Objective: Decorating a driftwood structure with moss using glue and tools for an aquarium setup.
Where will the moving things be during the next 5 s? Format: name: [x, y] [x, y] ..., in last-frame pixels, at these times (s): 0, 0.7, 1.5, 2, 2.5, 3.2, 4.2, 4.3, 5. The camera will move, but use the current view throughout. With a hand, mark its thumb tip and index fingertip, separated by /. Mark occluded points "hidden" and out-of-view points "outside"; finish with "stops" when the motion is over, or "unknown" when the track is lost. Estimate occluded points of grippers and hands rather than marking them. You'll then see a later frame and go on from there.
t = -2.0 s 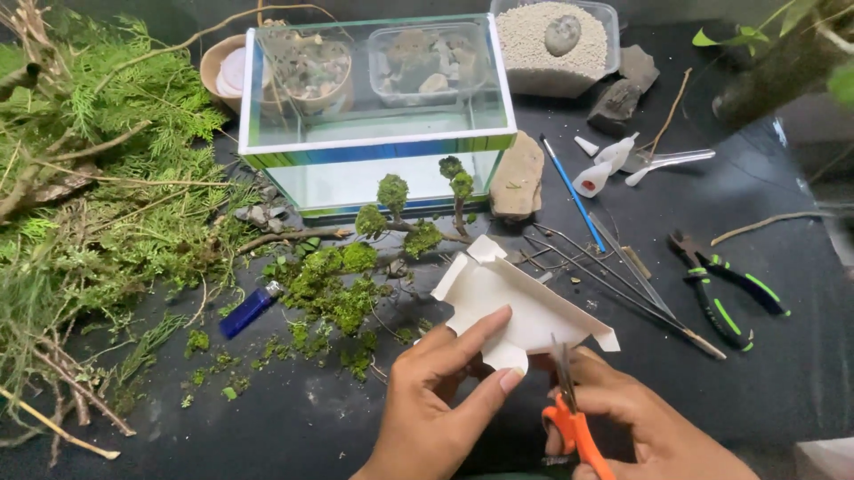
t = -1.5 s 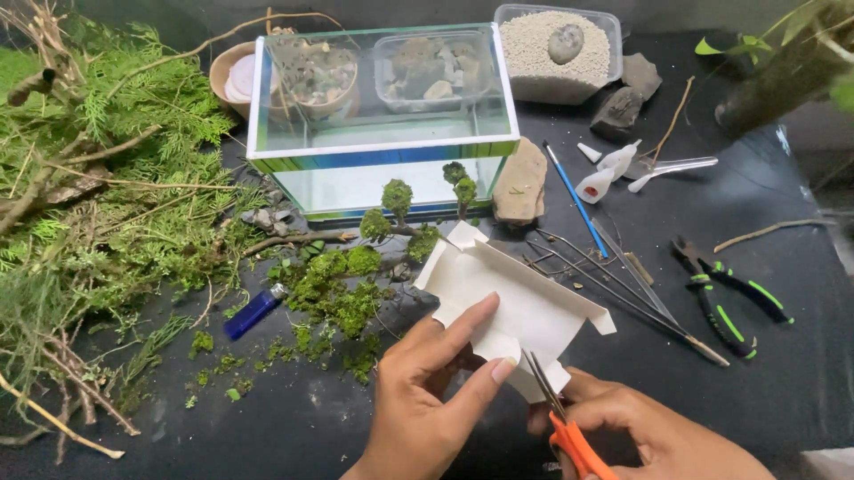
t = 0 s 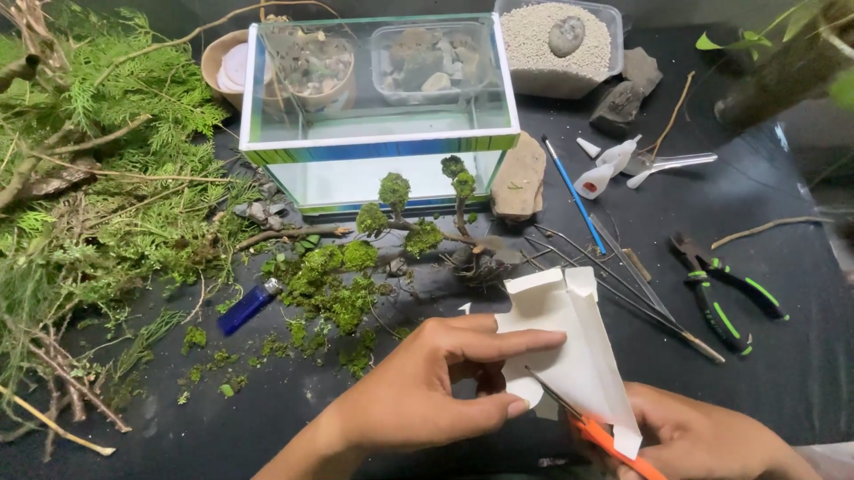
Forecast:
white cardboard packaging: [567, 353] [579, 359] [563, 339] [547, 311] [542, 316] [554, 346] [559, 372] [559, 374] [547, 325]
orange-handled scissors: [590, 427] [601, 430] [669, 457] [610, 395] [614, 396] [596, 397] [605, 414] [607, 416] [598, 371]
small round orange-and-white cardboard cutout: hidden hidden hidden hidden hidden [520, 388] [524, 408] [525, 409] [522, 378]
left hand: [525, 401]/[559, 337] [525, 404]/[575, 351] [524, 380]/[553, 308] [523, 376]/[552, 303] [518, 371]/[550, 295] [513, 393]/[568, 330] [519, 418]/[584, 362] [519, 419]/[584, 365] [519, 383]/[555, 322]
right hand: [611, 469]/[598, 448] [629, 469]/[580, 425] [723, 445]/[631, 450] [631, 446]/[648, 434] [645, 442]/[644, 437] [632, 448]/[635, 421] [648, 467]/[587, 423] [650, 471]/[655, 432] [609, 393]/[617, 385]

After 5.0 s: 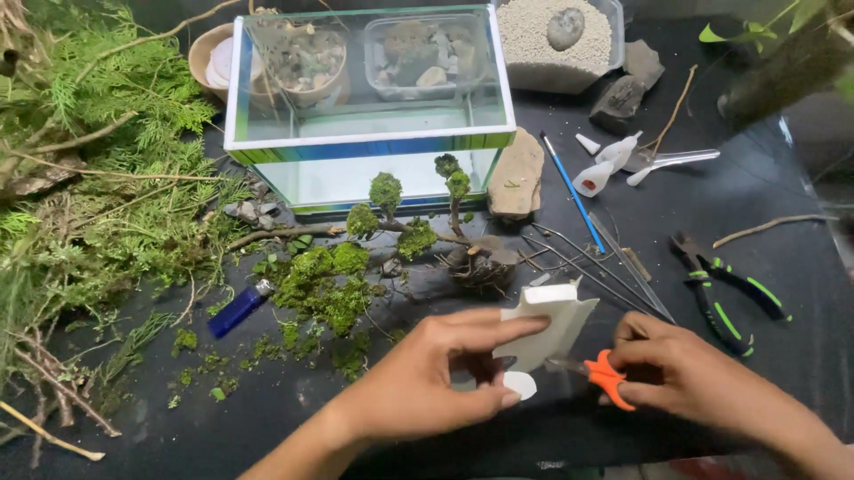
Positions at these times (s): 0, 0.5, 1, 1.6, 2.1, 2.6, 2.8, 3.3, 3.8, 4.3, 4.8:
white cardboard packaging: [544, 331] [497, 364] [476, 361] [291, 353] [274, 348] stops
orange-handled scissors: [598, 373] [592, 337] stops
small round orange-and-white cardboard cutout: [519, 385] [491, 433] [467, 413] [550, 341] [484, 370] [453, 346] [399, 333] [374, 337] [385, 338] [396, 339] [407, 339]
thin blue paintbrush: [572, 192] [572, 192] [572, 192] [572, 192] [572, 192] [572, 192] [572, 192] [580, 188] [606, 183] [594, 226] [597, 290]
translucent hot glue stick: [624, 259] [624, 259] [624, 259] [624, 259] [624, 259] [624, 259] [619, 249] [608, 231] [626, 230] [649, 229] [665, 316]
left hand: [515, 391]/[552, 327] [487, 416]/[480, 337] [468, 417]/[459, 346] [267, 356]/[274, 334] [408, 374]/[407, 353] [454, 348]/[464, 333] [407, 338]/[409, 315] [376, 339]/[380, 334] [433, 341]/[426, 340] [432, 346]/[428, 340] [543, 378]/[527, 312]
right hand: [609, 396]/[617, 387] [610, 371]/[627, 365] [477, 431]/[468, 397] [558, 351]/[554, 344] [497, 379]/[500, 375] [570, 307]/[568, 295] [624, 248]/[624, 230] [617, 242]/[619, 235] [648, 226]/[640, 208] [649, 240]/[638, 220] [647, 320]/[644, 293]

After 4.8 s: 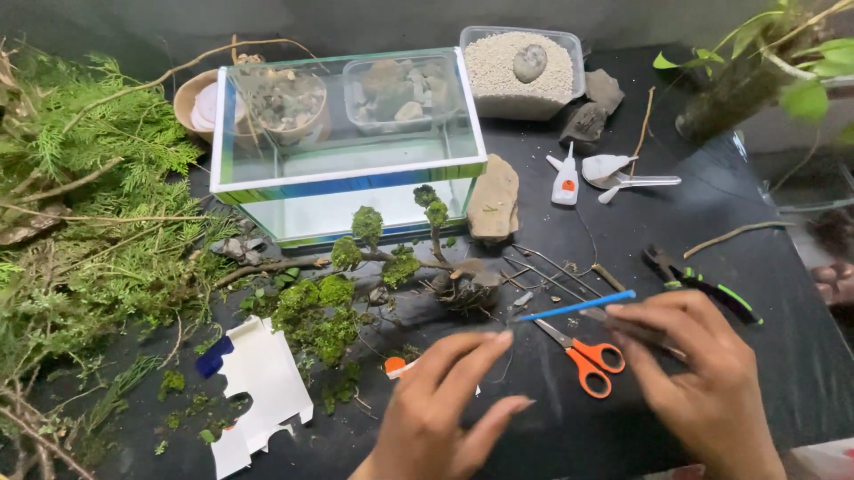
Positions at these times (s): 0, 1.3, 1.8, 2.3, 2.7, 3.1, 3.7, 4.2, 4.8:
thin blue paintbrush: [571, 308] hidden [554, 252] stops
translucent hot glue stick: [634, 329] [621, 146] [633, 132] [619, 166] [612, 154] [640, 151] [570, 339] [561, 396] [550, 383]
small white glue bottle: [566, 184] [568, 158] hidden hidden hidden [561, 186] stops
small white glue bottle: [604, 167] [608, 166] [616, 157] [608, 179] [600, 177] [591, 190] stops
left hand: [523, 398]/[504, 334] [577, 192]/[576, 177] [560, 178]/[557, 168] [553, 182]/[556, 174] [558, 196]/[563, 197] [566, 398]/[556, 352] [360, 384]/[354, 360] [322, 404]/[315, 387] [215, 362]/[203, 338]
right hand: [620, 334]/[614, 308] [613, 175]/[613, 150] [627, 158]/[624, 139] [613, 189]/[614, 167] [603, 193]/[607, 158] [618, 183]/[636, 139] [582, 344]/[556, 316] [574, 397]/[576, 364] [564, 404]/[557, 361]

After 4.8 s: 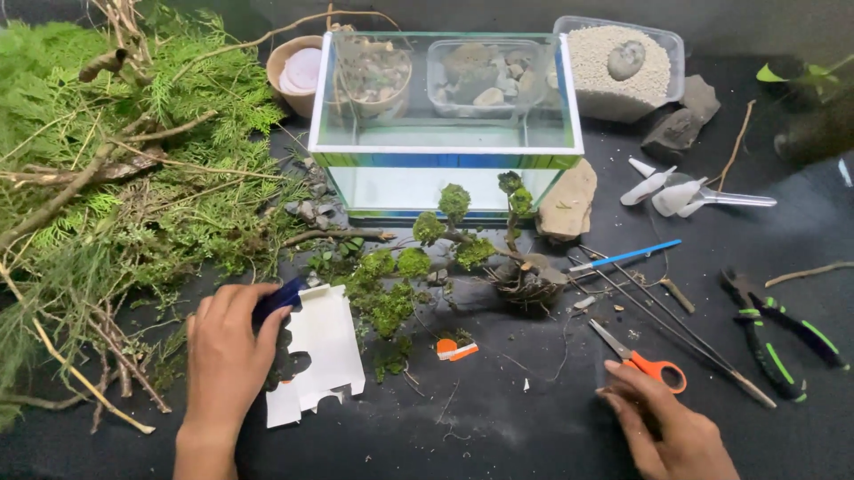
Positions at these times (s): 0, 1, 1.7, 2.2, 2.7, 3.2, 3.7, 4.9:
translucent hot glue stick: [607, 387] [604, 385] [586, 350] [566, 347] [561, 346] stops
blue lighter: [282, 297] [268, 381] [532, 351] [522, 347] stops
left hand: [283, 311]/[273, 287] [306, 378]/[298, 369] [534, 330]/[519, 379] [512, 324]/[525, 371] stops
right hand: [617, 410]/[614, 366] [617, 396]/[608, 361] [591, 359]/[591, 346] [583, 361]/[584, 346] [581, 357]/[578, 348] [578, 358]/[575, 338] [578, 363]/[565, 340] [581, 364]/[562, 338]

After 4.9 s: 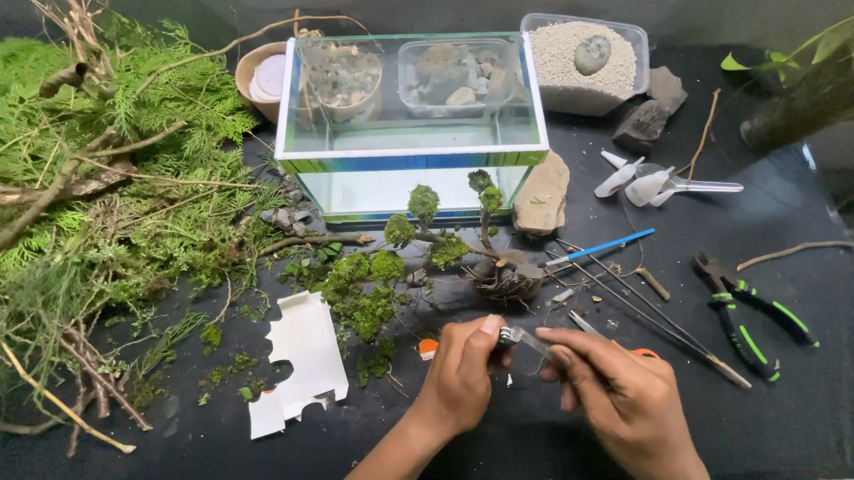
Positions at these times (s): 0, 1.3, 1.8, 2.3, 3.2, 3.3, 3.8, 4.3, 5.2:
small round orange-and-white cardboard cutout: [427, 348] [427, 348] [427, 348] [427, 348] [427, 348] [427, 348] [427, 348] [427, 348] [492, 326]
translucent hot glue stick: [536, 344] [536, 344] [538, 345] [537, 341] [537, 344] [537, 345] [560, 344] [552, 343] [538, 339]
blue lighter: [506, 339] [504, 339] [504, 338] [504, 337] [504, 339] [504, 339] [427, 396] [419, 411] hidden
left hand: [493, 318]/[500, 368] [492, 317]/[500, 367] [491, 317]/[500, 367] [491, 317]/[500, 367] [491, 317]/[502, 367] [491, 317]/[501, 367] [442, 395]/[439, 388] [426, 360]/[415, 335] [484, 333]/[488, 327]
right hand: [558, 357]/[538, 332] [551, 359]/[545, 344] [550, 361]/[547, 348] [551, 358]/[548, 345] [545, 358]/[544, 342] [546, 358]/[542, 341] [577, 352]/[570, 340] [570, 355]/[561, 341] [550, 362]/[546, 338]

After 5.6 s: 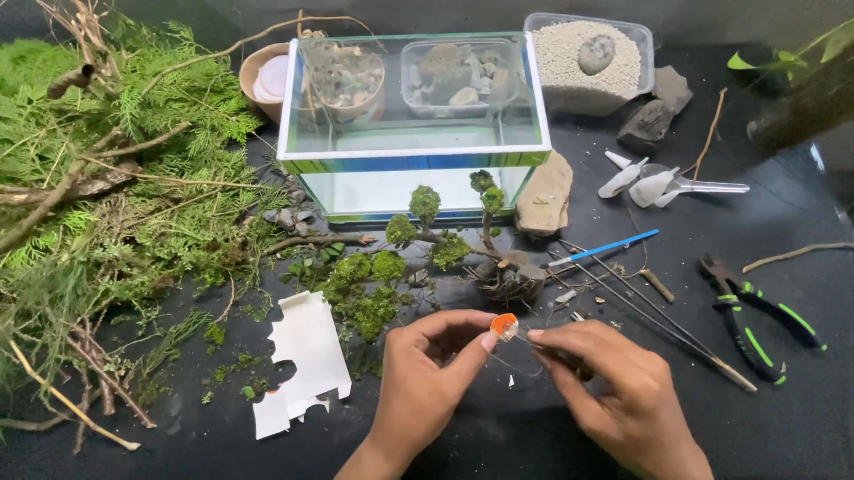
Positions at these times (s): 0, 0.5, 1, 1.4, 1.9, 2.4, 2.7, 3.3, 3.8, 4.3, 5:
small round orange-and-white cardboard cutout: [504, 325] [508, 325] [509, 326] [511, 328] [504, 321] [499, 283] [499, 269] [505, 263] stops
translucent hot glue stick: [536, 341] [534, 334] [535, 328] [536, 331] [560, 351] [599, 327] stops
left hand: [495, 333]/[502, 322] [500, 333]/[507, 323] [501, 334]/[508, 323] [505, 335]/[508, 318] [496, 331]/[496, 308] [490, 301]/[494, 287] [496, 287]/[495, 277] [507, 282]/[509, 271] [506, 289]/[512, 254] [507, 310]/[509, 259] [503, 306]/[506, 257]
right hand: [544, 360]/[534, 338] [549, 354]/[539, 337] [558, 345]/[546, 325] [558, 343]/[548, 328] [572, 359]/[555, 342] [608, 325]/[591, 316] [611, 330]/[593, 319] [612, 327]/[592, 314] stops

